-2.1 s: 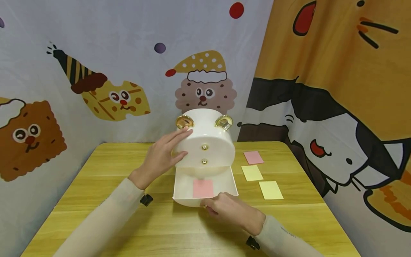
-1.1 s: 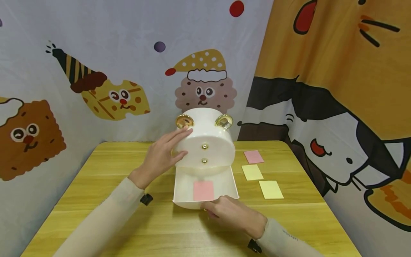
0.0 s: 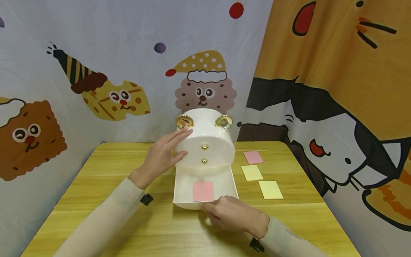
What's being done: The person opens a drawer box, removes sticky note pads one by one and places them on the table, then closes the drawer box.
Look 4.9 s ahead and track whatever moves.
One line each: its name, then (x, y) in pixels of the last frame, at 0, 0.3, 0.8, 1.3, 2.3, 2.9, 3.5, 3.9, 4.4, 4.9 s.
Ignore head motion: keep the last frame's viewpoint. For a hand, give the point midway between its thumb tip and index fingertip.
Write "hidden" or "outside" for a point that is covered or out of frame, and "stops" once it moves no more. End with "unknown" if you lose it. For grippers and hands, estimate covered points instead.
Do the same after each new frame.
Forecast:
right hand: (207, 214) (208, 213) (208, 206) (207, 194) (201, 187) (203, 190) (198, 193) stops

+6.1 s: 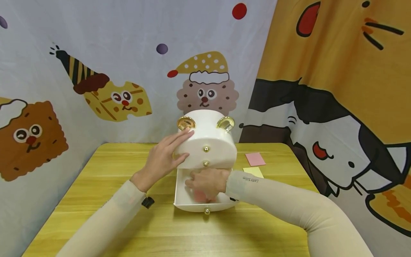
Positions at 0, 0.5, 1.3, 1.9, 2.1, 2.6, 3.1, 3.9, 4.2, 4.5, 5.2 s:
pink sticky note pad: (204, 194) (203, 194) (202, 193) (202, 189) (202, 188) (203, 188) (204, 189) (207, 190) (209, 190) (212, 190) (222, 188)
right hand: (201, 193) (200, 193) (200, 194) (201, 189) (202, 189) (202, 189) (202, 189) (206, 190) (208, 191) (211, 192) (221, 191)

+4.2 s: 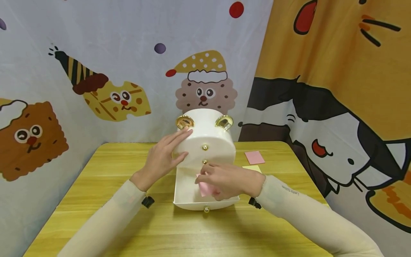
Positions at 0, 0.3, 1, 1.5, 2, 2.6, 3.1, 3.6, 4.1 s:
pink sticky note pad: (208, 188) (210, 189) (220, 186) (226, 184) (229, 181) (233, 180) (235, 179) (238, 178) (242, 177)
right hand: (207, 190) (210, 190) (220, 189) (226, 186) (228, 184) (231, 183) (233, 182) (236, 181) (241, 180)

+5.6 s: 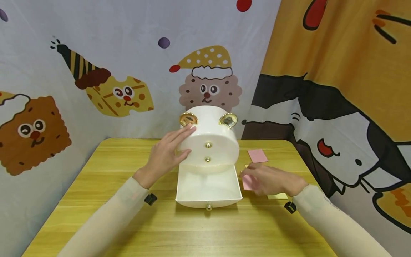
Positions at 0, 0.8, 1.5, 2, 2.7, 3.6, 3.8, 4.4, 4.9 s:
pink sticky note pad: (251, 182) (252, 188) (252, 192) stops
right hand: (249, 186) (250, 193) (250, 196) (250, 197) (247, 190) (249, 189) (249, 191) (242, 195) (235, 201)

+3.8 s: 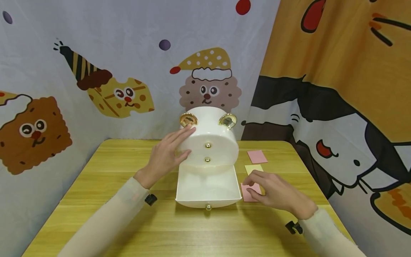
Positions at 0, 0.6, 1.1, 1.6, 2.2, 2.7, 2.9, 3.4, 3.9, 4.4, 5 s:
right hand: (248, 191) (242, 195) (235, 201) (228, 205) (220, 210) (216, 214) (215, 215) (211, 215) (210, 215) (210, 212) (210, 209)

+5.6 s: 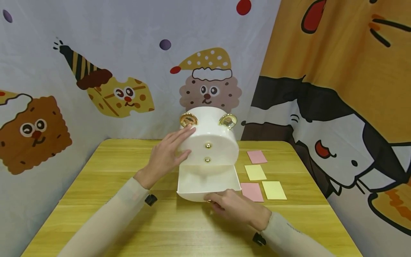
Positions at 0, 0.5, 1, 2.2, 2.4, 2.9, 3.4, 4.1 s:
white drawer with gold knob: (209, 183) (208, 181) (208, 179) (208, 175) (207, 175) (207, 173) (207, 172) (206, 170)
right hand: (209, 205) (208, 201) (208, 198) (208, 189) (208, 188) (207, 185) (207, 181) (207, 177)

